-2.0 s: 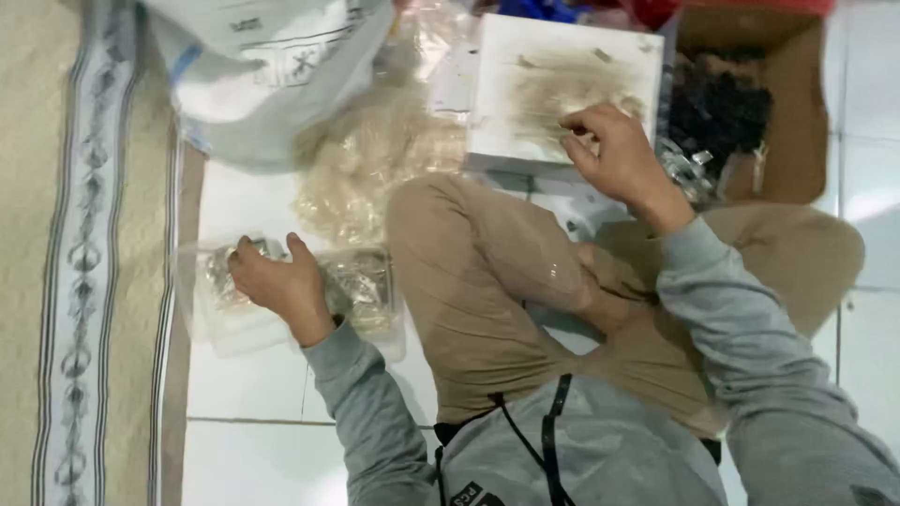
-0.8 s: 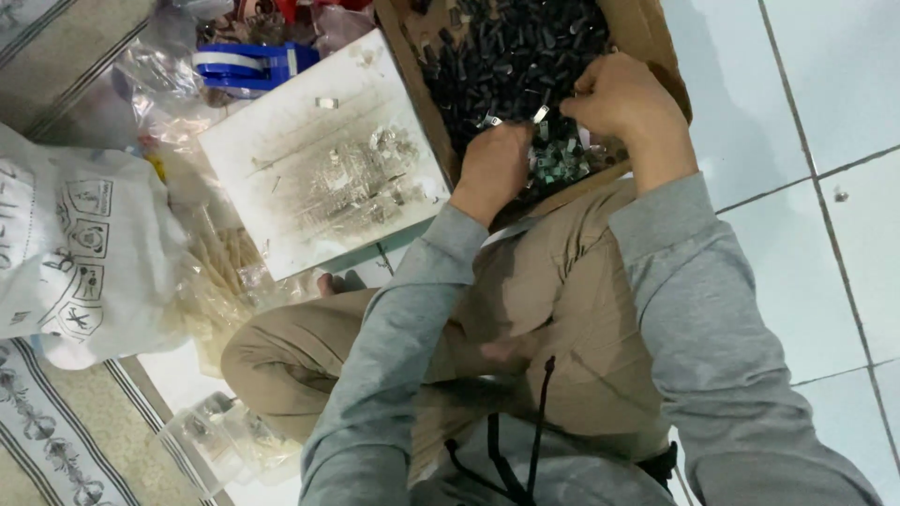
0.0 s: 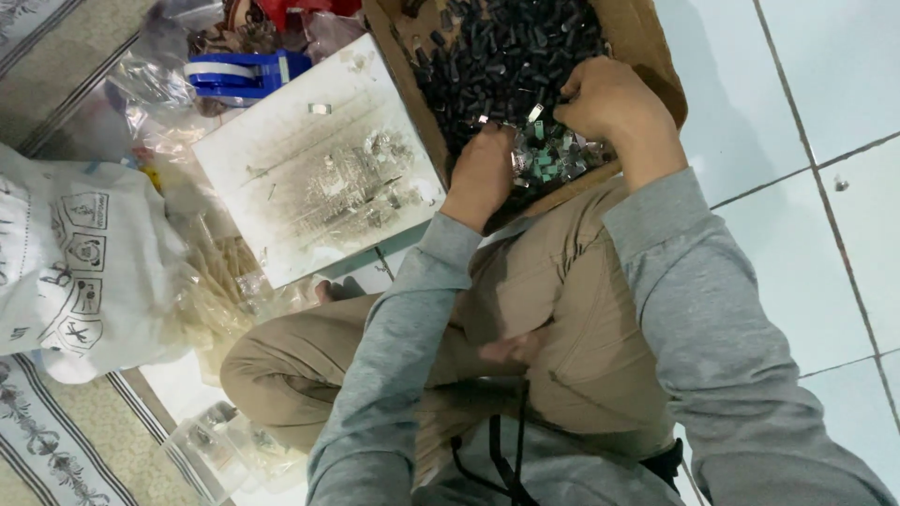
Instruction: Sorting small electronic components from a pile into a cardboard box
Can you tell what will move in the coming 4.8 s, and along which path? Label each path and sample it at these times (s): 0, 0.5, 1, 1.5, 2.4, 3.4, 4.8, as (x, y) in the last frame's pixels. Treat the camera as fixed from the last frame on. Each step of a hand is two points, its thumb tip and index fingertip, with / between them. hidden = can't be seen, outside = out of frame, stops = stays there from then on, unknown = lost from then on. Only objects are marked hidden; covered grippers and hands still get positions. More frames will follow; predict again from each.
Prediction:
left hand: (493, 159)/(508, 148) (482, 123)/(498, 106) (434, 192)/(441, 185) (434, 191)/(438, 181) (453, 193)/(459, 181) (505, 124)/(508, 113) (512, 133)/(516, 113)
right hand: (556, 111)/(562, 95) (543, 131)/(532, 117) (506, 160)/(506, 144) (513, 188)/(512, 122) (521, 137)/(518, 129) (531, 117)/(525, 108) (528, 125)/(519, 116)

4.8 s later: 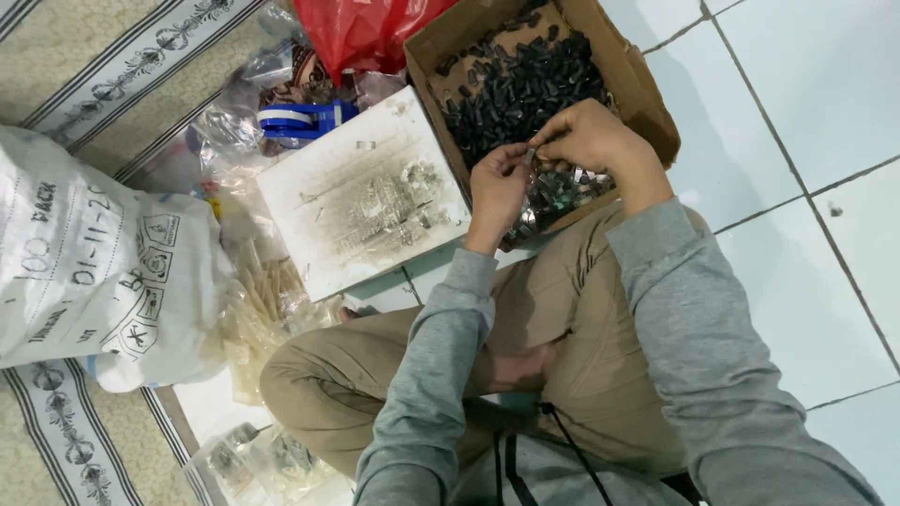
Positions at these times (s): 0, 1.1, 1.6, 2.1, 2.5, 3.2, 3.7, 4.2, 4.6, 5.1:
first handful of small silver metal clips: (530, 156) (530, 162) hidden hidden hidden (510, 162) (516, 162) (373, 184) (359, 188) (341, 192)
left hand: (526, 163)/(530, 146) (514, 144)/(533, 151) (489, 127)/(504, 139) (487, 131)/(506, 138) (492, 131)/(508, 142) (497, 140)/(525, 137) (503, 149)/(522, 136) (381, 171)/(394, 172) (377, 193)/(365, 182) (463, 182)/(458, 169)
right hand: (540, 152)/(533, 145) (533, 156)/(522, 143) (520, 221)/(518, 201) (515, 205)/(519, 214) (541, 208)/(535, 207) (524, 152)/(520, 145) (526, 135)/(520, 129) (490, 164)/(483, 149) (539, 188)/(537, 169) (531, 211)/(503, 178)

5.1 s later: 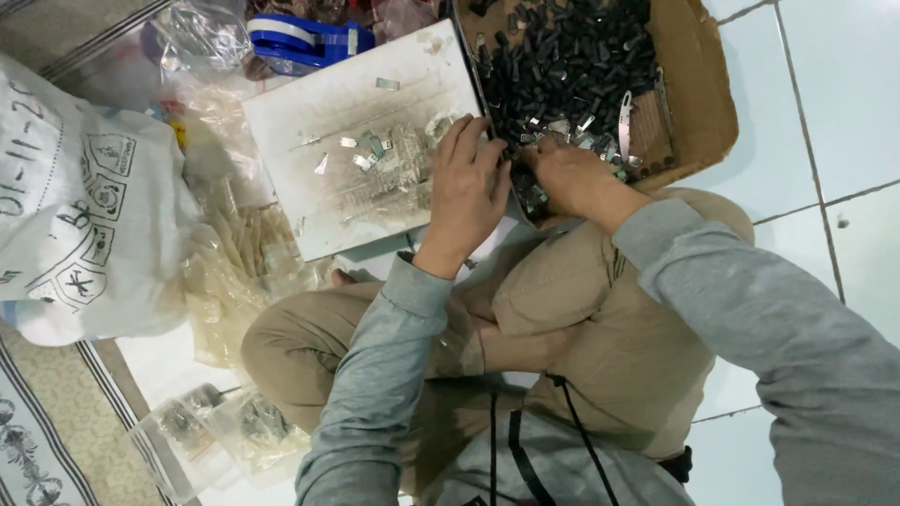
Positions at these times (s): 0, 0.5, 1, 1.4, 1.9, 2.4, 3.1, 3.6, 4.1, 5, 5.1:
second handful of small silver metal clips: hidden hidden hidden (574, 137) (569, 145) (572, 143) (576, 135) (576, 125) (579, 120) (594, 132) (597, 131)
left hand: (505, 160)/(503, 145) (509, 163)/(505, 146) (519, 154)/(518, 138) (560, 125)/(577, 125) (557, 127)/(569, 124) (559, 126)/(578, 118) (554, 121)/(573, 96) (530, 119)/(538, 74) (578, 131)/(563, 96) (576, 116)/(570, 115) (568, 120)/(563, 111)
right hand: (554, 197)/(529, 157) (550, 195)/(544, 171) (566, 174)/(559, 159) (572, 141)/(572, 125) (595, 127)/(576, 108) (602, 133)/(586, 103) (612, 81)/(566, 97) (606, 84)/(562, 94) (631, 69)/(558, 85) (640, 70)/(575, 101) (647, 70)/(582, 98)

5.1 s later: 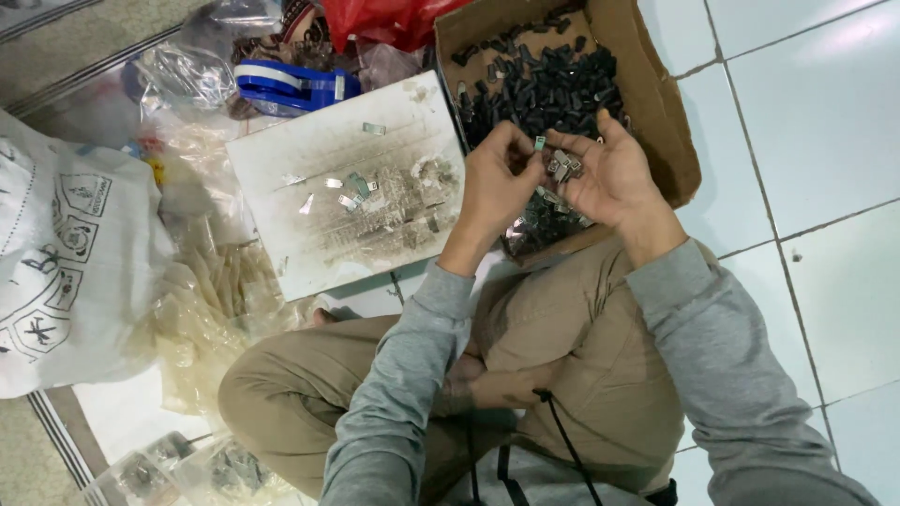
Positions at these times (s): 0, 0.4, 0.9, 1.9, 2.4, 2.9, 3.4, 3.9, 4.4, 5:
second handful of small silver metal clips: (562, 166) (562, 168) (559, 169) (550, 173) (547, 169) (547, 175) (544, 174) (540, 162) (483, 159) (358, 153)
left hand: (535, 157)/(530, 149) (561, 181)/(561, 162) (568, 188)/(560, 162) (536, 166)/(547, 161) (530, 164)/(546, 158) (537, 167)/(548, 158) (533, 164)/(545, 152) (523, 152)/(542, 141) (473, 156)/(484, 138) (334, 173)/(340, 153)
right hand: (605, 112)/(548, 135) (601, 119)/(547, 139) (558, 165)/(551, 141) (556, 170)/(553, 168) (562, 173)/(555, 165) (562, 174)/(560, 163) (564, 174)/(562, 161) (557, 168)/(553, 150) (493, 156)/(494, 139) (374, 152)/(357, 139)

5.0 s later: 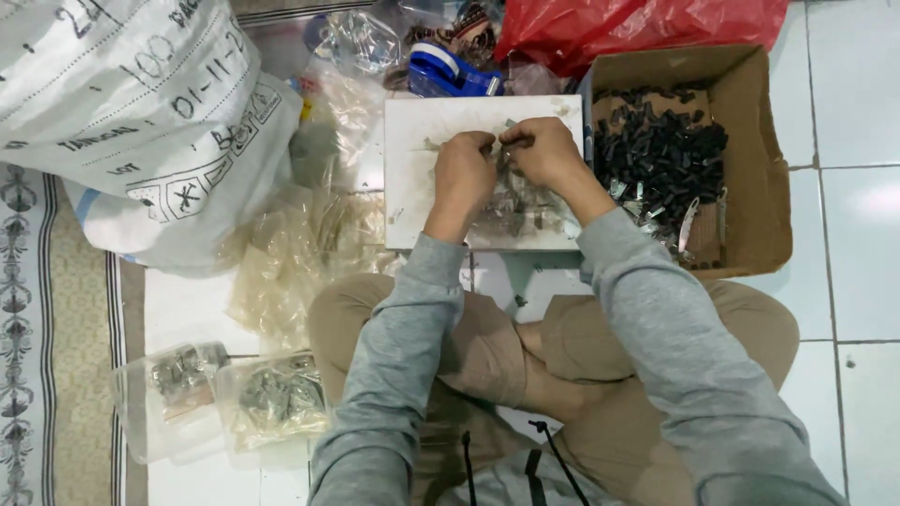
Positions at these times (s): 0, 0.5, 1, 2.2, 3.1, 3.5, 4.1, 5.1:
second handful of small silver metal clips: (499, 149) (487, 177) stops
left hand: (484, 156)/(492, 143) (467, 161)/(461, 145) (637, 231)/(636, 235) (657, 221)/(644, 208) (626, 187)/(619, 192) (606, 198)/(606, 206) (613, 192)/(614, 202) (632, 225)/(634, 227)
right hand: (511, 153)/(500, 138) (527, 151)/(515, 136) (682, 260)/(677, 253) (684, 232)/(681, 226) (661, 210)/(659, 198) (643, 218)/(639, 215) (648, 206)/(654, 203) (670, 212)/(667, 219)

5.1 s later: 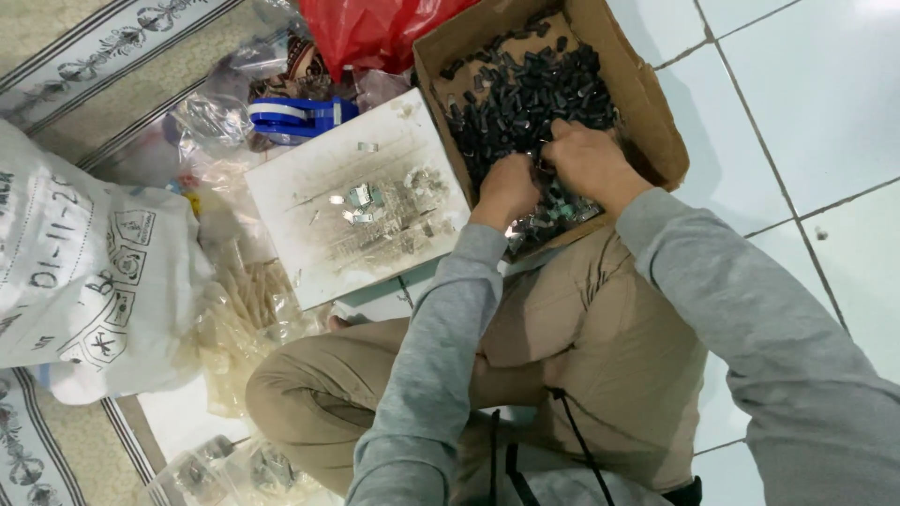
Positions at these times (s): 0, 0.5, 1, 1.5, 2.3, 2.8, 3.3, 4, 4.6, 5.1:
third handful of small silver metal clips: hidden (546, 164) (549, 147) (382, 188) (362, 209) stops
left hand: (526, 183)/(532, 182) (536, 163)/(536, 160) (509, 147)/(518, 149) (341, 212)/(343, 190) (495, 195)/(504, 185) (518, 177)/(519, 181) (516, 166)/(523, 147) (528, 156)/(527, 152) (518, 188)/(514, 181) (529, 175)/(533, 164)
right hand: (558, 154)/(560, 161) (552, 173)/(547, 160) (558, 152)/(550, 148) (395, 187)/(392, 182) (567, 169)/(570, 154) (556, 162)/(541, 157) (549, 160)/(549, 160) (564, 159)/(559, 151) (562, 178)/(564, 177) (555, 171)/(555, 164)

